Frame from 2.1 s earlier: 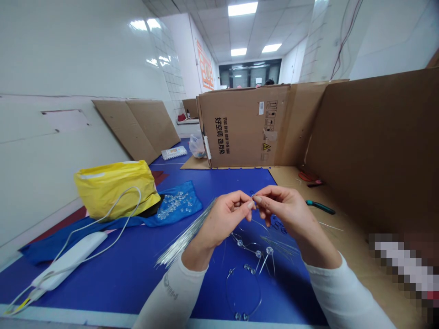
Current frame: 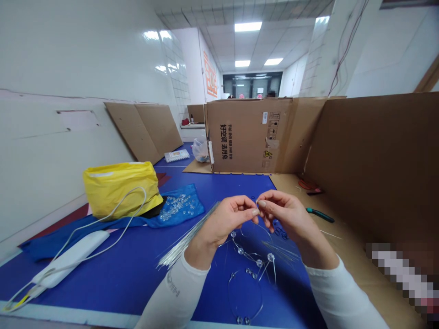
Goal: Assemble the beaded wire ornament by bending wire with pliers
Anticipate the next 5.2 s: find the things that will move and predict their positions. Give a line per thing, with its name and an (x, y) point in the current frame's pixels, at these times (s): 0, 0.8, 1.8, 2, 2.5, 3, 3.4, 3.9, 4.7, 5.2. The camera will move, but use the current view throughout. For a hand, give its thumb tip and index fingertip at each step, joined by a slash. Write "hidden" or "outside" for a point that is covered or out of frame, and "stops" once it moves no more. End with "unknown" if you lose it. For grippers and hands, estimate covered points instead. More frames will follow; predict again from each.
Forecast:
thin wire strand with clear beads: (254, 232) (265, 223) (263, 228) stops
right hand: (257, 201)/(258, 205) (268, 191)/(270, 198) (263, 194)/(266, 203) (262, 197)/(267, 205) (263, 194)/(266, 201) (262, 195)/(266, 204) stops

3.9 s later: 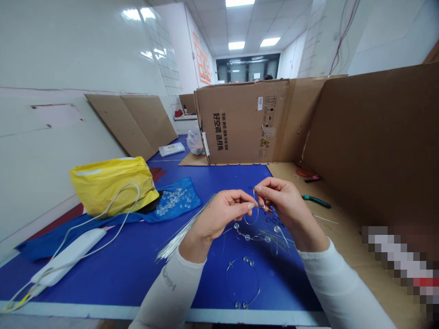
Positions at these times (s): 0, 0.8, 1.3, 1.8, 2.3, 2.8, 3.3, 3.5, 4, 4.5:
right hand: (253, 187)/(259, 196) (253, 187)/(259, 195) (253, 187)/(258, 194) (252, 186)/(258, 194) (252, 186)/(257, 196) (253, 189)/(263, 199) (252, 190)/(262, 198) (255, 189)/(265, 199) (254, 191)/(267, 200) (260, 186)/(263, 200)

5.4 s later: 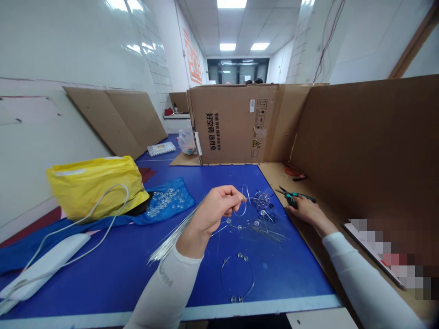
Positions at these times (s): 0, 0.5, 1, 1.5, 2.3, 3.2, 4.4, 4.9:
green-handled needle-nose pliers: (292, 196) (293, 195) (294, 192) (270, 207) (267, 211) (271, 215) stops
right hand: (288, 204)/(291, 199) (290, 202)/(292, 196) (292, 196)/(296, 196) (276, 217)/(269, 205) (280, 220)/(273, 206) (302, 232)/(262, 221) (293, 228)/(275, 212) (298, 223)/(278, 214)

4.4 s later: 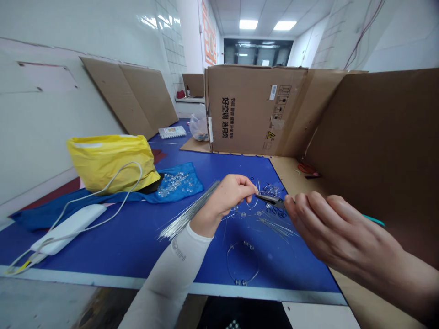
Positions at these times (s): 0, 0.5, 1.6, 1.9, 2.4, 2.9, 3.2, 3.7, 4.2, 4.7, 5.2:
thin wire strand with clear beads: (252, 204) (253, 203) (253, 203) (254, 203) (254, 204) (255, 203) (257, 203) (258, 202) (260, 202) (264, 206) (263, 206)
green-handled needle-nose pliers: (288, 206) (291, 207) (292, 208) (292, 207) (292, 207) (294, 207) (297, 208) (302, 209) (310, 209) (314, 213) (314, 211)
left hand: (256, 191)/(255, 195) (256, 190)/(254, 194) (257, 190)/(254, 194) (258, 190)/(255, 195) (258, 190)/(256, 195) (260, 189)/(257, 194) (261, 189)/(258, 193) (266, 188)/(260, 193) (267, 191)/(262, 196) (265, 197)/(264, 204) (266, 199)/(269, 199)
right hand: (317, 224)/(294, 205) (322, 219)/(297, 208) (326, 230)/(300, 212) (326, 224)/(300, 210) (324, 225)/(298, 212) (327, 223)/(301, 211) (332, 223)/(304, 211) (321, 218)/(304, 204) (314, 216)/(308, 206) (316, 219)/(304, 207) (316, 219)/(305, 203)

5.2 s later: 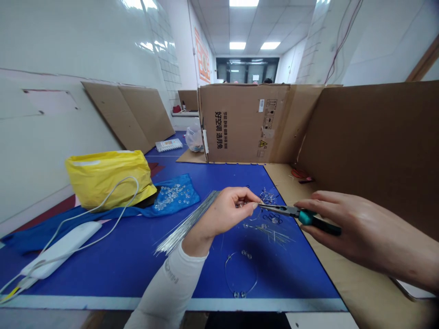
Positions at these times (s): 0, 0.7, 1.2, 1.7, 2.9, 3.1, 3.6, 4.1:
thin wire strand with clear beads: (255, 214) (258, 221) (259, 220) (261, 220) (263, 220) stops
green-handled needle-nose pliers: (303, 216) (274, 181) (268, 181) (273, 182) (273, 181) (273, 181) (273, 177) (273, 177)
right hand: (304, 223)/(294, 209) (265, 193)/(263, 186) (261, 196)/(259, 189) (268, 197)/(261, 189) (265, 193)/(264, 190) (265, 192)/(264, 188) (265, 188)/(263, 184) (264, 186)/(263, 181)

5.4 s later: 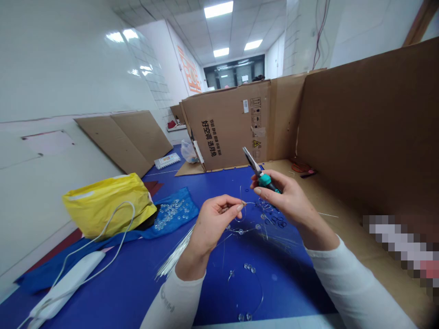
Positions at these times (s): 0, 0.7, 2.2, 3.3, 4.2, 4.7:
thin wire strand with clear beads: (248, 218) (227, 208) (228, 211) (229, 211) stops
green-handled needle-nose pliers: (263, 178) (264, 201) stops
left hand: (244, 204)/(245, 206) (229, 198)/(230, 200) (229, 201)/(231, 204) stops
right hand: (253, 189)/(253, 181) (263, 209)/(260, 197) (263, 209)/(259, 201) stops

